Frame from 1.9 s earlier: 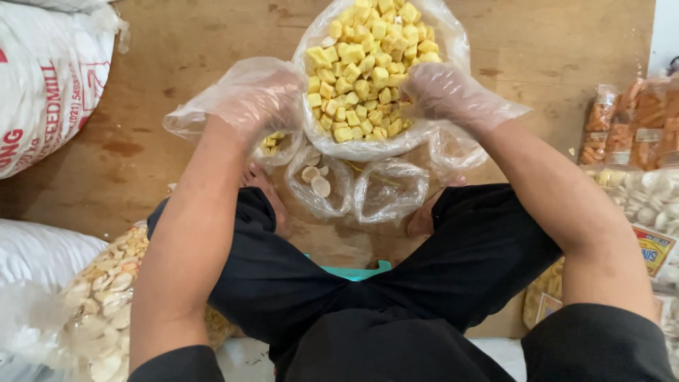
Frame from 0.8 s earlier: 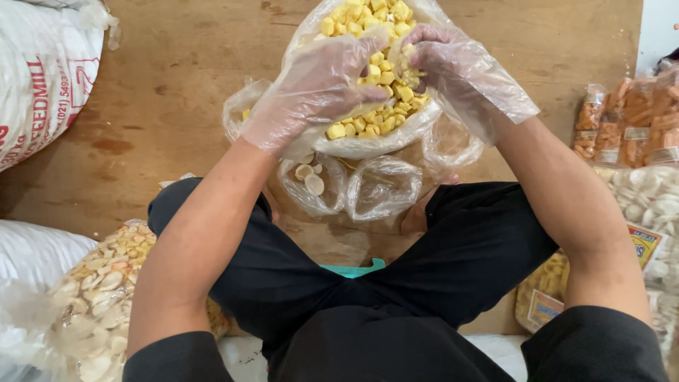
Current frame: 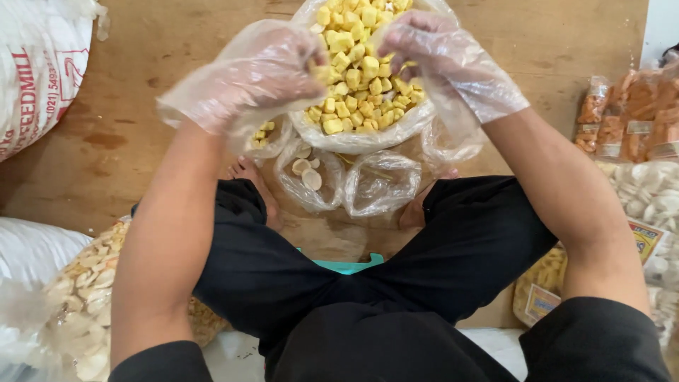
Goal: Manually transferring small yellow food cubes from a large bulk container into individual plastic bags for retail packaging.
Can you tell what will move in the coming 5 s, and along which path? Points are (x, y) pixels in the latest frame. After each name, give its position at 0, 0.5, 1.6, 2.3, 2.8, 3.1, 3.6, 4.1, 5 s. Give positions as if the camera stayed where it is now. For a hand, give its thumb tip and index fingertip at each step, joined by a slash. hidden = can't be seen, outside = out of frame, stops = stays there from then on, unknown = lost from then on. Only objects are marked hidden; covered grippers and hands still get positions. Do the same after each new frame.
round white cracker: hidden hidden (362, 92) (310, 183) stops
left hand: (318, 89)/(323, 82) (242, 97)/(261, 80) (360, 102)/(356, 91) (324, 163)/(301, 163) (348, 138)/(351, 127) (345, 141)/(345, 130) (345, 119)/(347, 114) (354, 106)/(347, 85) (320, 150)/(324, 143)
right hand: (382, 40)/(384, 43) (387, 100)/(391, 103) (374, 79)/(389, 96) (398, 84)/(393, 82) (375, 92)/(392, 110) (387, 104)/(386, 107) (371, 104)/(378, 112) (344, 94)/(374, 101) (371, 83)/(380, 73)

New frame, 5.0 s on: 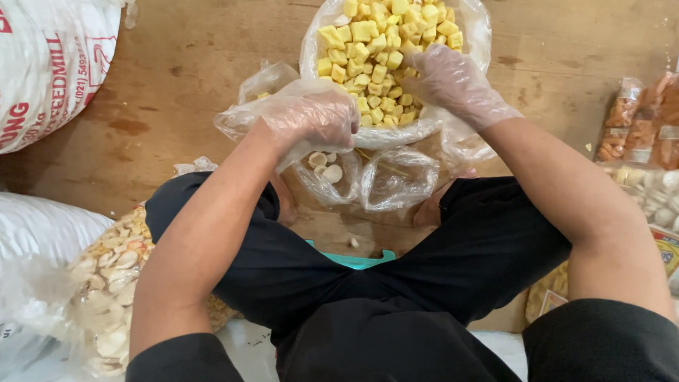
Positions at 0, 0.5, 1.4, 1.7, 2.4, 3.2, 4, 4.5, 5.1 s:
yellow food cube: hidden hidden hidden (391, 82) (382, 71) hidden hidden hidden hidden
yellow food cube: hidden hidden hidden hidden hidden (367, 82) (362, 70) (326, 63) hidden
left hand: (345, 142)/(348, 135) (336, 136)/(328, 140) (324, 109)/(327, 119) (330, 105)/(329, 111) (400, 75)/(372, 78) (314, 89)/(317, 106) (343, 77)/(346, 86) (305, 70)/(305, 86) (286, 59)/(289, 76)
right hand: (398, 76)/(407, 67) (390, 81)/(417, 81) (386, 95)/(397, 90) (391, 94)/(401, 97) (389, 76)/(390, 87) (371, 95)/(388, 95) (359, 83)/(369, 91) (371, 54)/(368, 69) (394, 77)/(395, 69)

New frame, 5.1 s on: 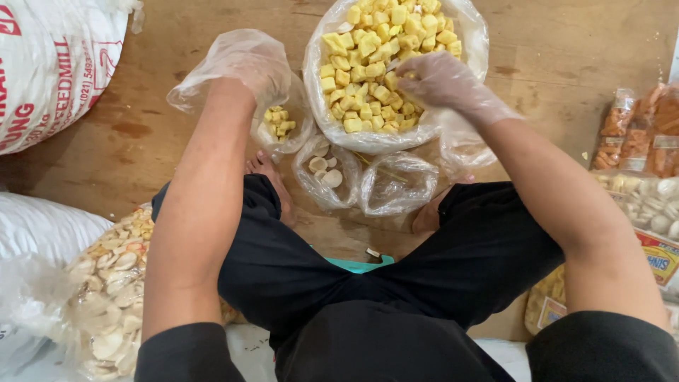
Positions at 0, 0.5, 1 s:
left hand: (290, 65)/(292, 81) (329, 85)/(333, 104) (347, 109)/(346, 117)
right hand: (394, 84)/(394, 77) (376, 86)/(390, 92) (381, 86)/(374, 81)

